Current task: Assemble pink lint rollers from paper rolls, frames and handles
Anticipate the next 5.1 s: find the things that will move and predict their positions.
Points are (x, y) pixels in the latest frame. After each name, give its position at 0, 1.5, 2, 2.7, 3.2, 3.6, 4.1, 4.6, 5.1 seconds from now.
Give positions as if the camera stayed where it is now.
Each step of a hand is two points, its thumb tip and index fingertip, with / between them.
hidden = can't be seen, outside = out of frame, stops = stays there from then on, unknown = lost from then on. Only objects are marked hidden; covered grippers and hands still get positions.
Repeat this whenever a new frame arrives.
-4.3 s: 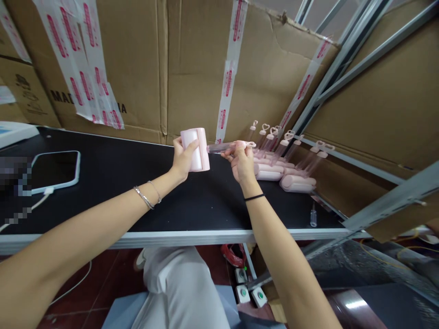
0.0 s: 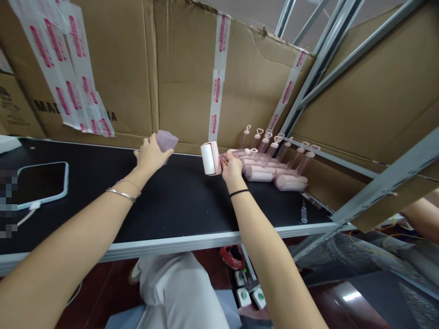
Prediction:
pink lint roller frame: (217, 157) (214, 160) (202, 159) (209, 148) (184, 178) (181, 179) (177, 179) (173, 180) (173, 180)
pink heart-tipped handle: (235, 154) (229, 153) (219, 149) (199, 141) (166, 179) (161, 176) (154, 173) (147, 170) (147, 170)
white paper roll: (208, 158) (207, 167) (195, 164) (212, 157) (194, 175) (190, 171) (198, 168) (204, 160) (192, 169)
translucent purple roller cover: (167, 141) hidden (146, 157) stops
small clear-handled screwdriver: (304, 212) (304, 212) (304, 212) (304, 212) (304, 212) (304, 212) (304, 212) (304, 212) (269, 187)
round pink end cap: hidden hidden hidden hidden hidden hidden (198, 167) (201, 158) (196, 156)

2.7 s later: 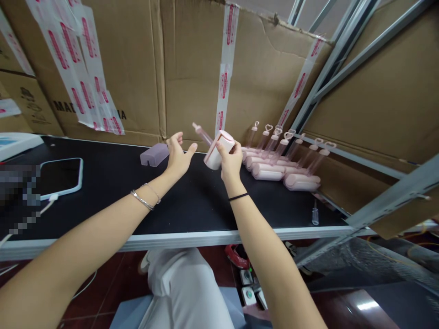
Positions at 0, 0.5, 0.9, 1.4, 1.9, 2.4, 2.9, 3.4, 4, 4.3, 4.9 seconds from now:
pink lint roller frame: (215, 144) (190, 175) (189, 176) (188, 178) stops
pink heart-tipped handle: (204, 136) (171, 174) (165, 172) (159, 168) (152, 165) stops
white paper roll: (218, 154) (199, 172) (196, 167) (204, 164) (209, 157) (197, 166) (198, 170) (191, 169) (192, 169) (187, 160) (185, 158)
small clear-handled screwdriver: (316, 215) (316, 215) (316, 215) (316, 215) (316, 215) (277, 186) (241, 159) (213, 162) (216, 162) (207, 170) (203, 170)
round pink end cap: hidden hidden hidden (203, 163) (207, 155) (201, 153) (205, 161) (202, 161) (206, 157) (199, 171) (199, 171)
left hand: (197, 145)/(185, 134) (201, 147)/(199, 150) (199, 156)/(192, 159) (196, 154)/(193, 157) (205, 166)/(204, 150) (206, 163)/(203, 151) (211, 167)/(210, 153) (208, 165)/(204, 150) (209, 166)/(203, 151) (185, 138)/(187, 147) (189, 148)/(184, 148)
right hand: (216, 143)/(225, 141) (189, 164)/(194, 148) (187, 176)/(186, 161) (198, 171)/(197, 158) (207, 163)/(205, 150) (288, 180)/(292, 180) (245, 163)/(238, 162) (211, 162)/(206, 162) (215, 160)/(214, 163) (205, 167)/(201, 168) (201, 169)/(195, 172)

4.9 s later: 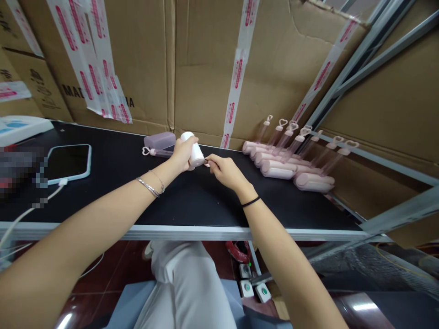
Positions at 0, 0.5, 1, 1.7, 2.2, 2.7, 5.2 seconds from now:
pink lint roller frame: (195, 172) (195, 172) (195, 172) (195, 172) (195, 172) hidden (201, 148)
pink heart-tipped handle: (160, 153) (160, 153) (160, 153) (160, 153) (160, 153) (160, 153) (187, 149)
white paper roll: (193, 150) (199, 143) (204, 136) (203, 136) (203, 137) (202, 134) (210, 148)
small clear-handled screwdriver: (213, 163) (217, 160) (224, 154) (221, 157) (220, 157) (224, 161) (219, 152)
left hand: (198, 140)/(193, 139) (208, 140)/(200, 138) (218, 152)/(207, 137) (214, 153)/(205, 139) (215, 154)/(206, 140) (215, 151)/(206, 139) (199, 156)/(200, 152)
right hand: (209, 162)/(203, 165) (212, 160)/(205, 160) (220, 155)/(212, 155) (216, 159)/(210, 158) (218, 158)/(213, 159) (214, 161)/(210, 163) (216, 155)/(212, 155)

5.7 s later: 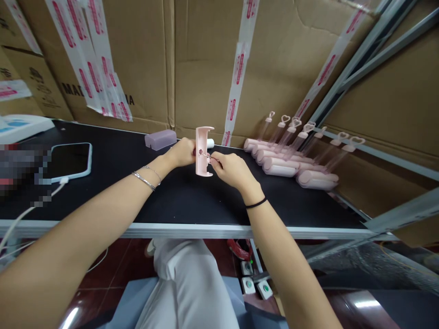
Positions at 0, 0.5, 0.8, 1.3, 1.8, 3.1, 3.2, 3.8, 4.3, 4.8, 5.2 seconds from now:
pink lint roller frame: (202, 152) (202, 154) (202, 155) (202, 155) (201, 160) (200, 166) (200, 166) (159, 151) (155, 153) stops
pink heart-tipped handle: (187, 152) (188, 154) (188, 155) (187, 155) (187, 159) (170, 147) (164, 147) hidden hidden hidden hidden
translucent purple roller cover: (160, 139) (160, 139) (160, 139) (160, 139) (160, 139) (160, 139) (160, 139) (161, 136) (151, 131) stops
small clear-handled screwdriver: (215, 160) (213, 162) (212, 163) hidden hidden (234, 157) (237, 157) hidden hidden hidden (237, 164)
pink lint roller frame with handle: hidden hidden hidden hidden hidden hidden hidden hidden (280, 166) (263, 142) (227, 143)
white paper roll: hidden hidden hidden hidden hidden hidden hidden hidden hidden (254, 144) (217, 144)
translucent purple roller cover: hidden hidden hidden hidden hidden hidden hidden hidden hidden (257, 143) (217, 142)
left hand: (205, 158)/(199, 158) (206, 159)/(201, 158) (202, 159)/(201, 155) (202, 159)/(200, 157) (200, 163)/(199, 160) (184, 150)/(186, 139) (198, 145)/(199, 139) (189, 143)/(192, 138) (198, 156)/(193, 152) (221, 144)/(221, 154) (224, 142)/(221, 138)
right hand: (212, 160)/(210, 162) (212, 162)/(210, 165) (211, 162)/(209, 168) (208, 163)/(205, 163) (209, 169)/(205, 166) (235, 162)/(233, 162) (239, 163)/(235, 161) (271, 151)/(273, 144) (276, 161)/(277, 153) (275, 141)/(273, 130) (238, 136)/(236, 129)

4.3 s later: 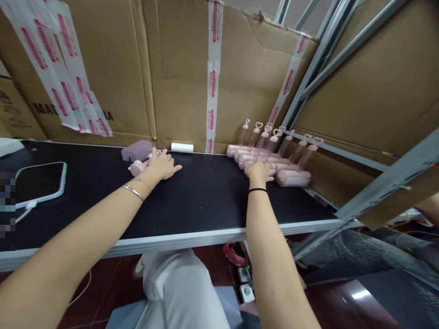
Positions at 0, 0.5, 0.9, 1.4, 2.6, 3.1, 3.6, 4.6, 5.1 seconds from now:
small clear-handled screwdriver: hidden hidden (216, 171) (228, 172) (213, 180) (226, 173) hidden hidden hidden
pink lint roller frame with handle: (259, 169) (237, 149) (202, 153) (226, 150) (188, 141) (186, 156) (182, 165) (191, 166) (188, 173)
white paper roll: hidden (232, 152) (196, 154) (220, 151) (198, 151) (185, 161) (180, 168) (193, 164) (192, 167)
translucent purple roller cover: hidden (227, 152) (188, 154) hidden (144, 164) stops
left hand: (181, 167)/(177, 163) (200, 154)/(203, 163) (202, 152)/(200, 148) unknown
right hand: (255, 165)/(255, 158) (249, 147)/(247, 137) (213, 146)/(212, 139) (241, 145)/(240, 140) (204, 152)/(211, 152) (231, 139)/(239, 140) unknown

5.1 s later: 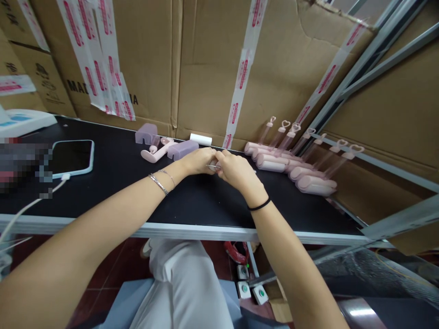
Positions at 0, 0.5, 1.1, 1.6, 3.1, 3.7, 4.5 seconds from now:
white paper roll: (214, 159) (212, 161) (208, 150) (208, 155) (199, 154) (196, 140) (188, 131)
round pink end cap: hidden hidden hidden hidden hidden (201, 153) (193, 174)
left hand: (214, 170)/(216, 164) (212, 169)/(215, 162) (215, 160)/(214, 142) (214, 161)/(211, 152) (206, 148)/(198, 134) (203, 128)/(203, 137) (198, 136)/(187, 127)
right hand: (221, 169)/(215, 158) (223, 167)/(217, 161) (218, 163)/(218, 162) (217, 161)/(216, 164) (222, 157)/(216, 155) (216, 159)/(208, 153) (217, 162)/(212, 158)

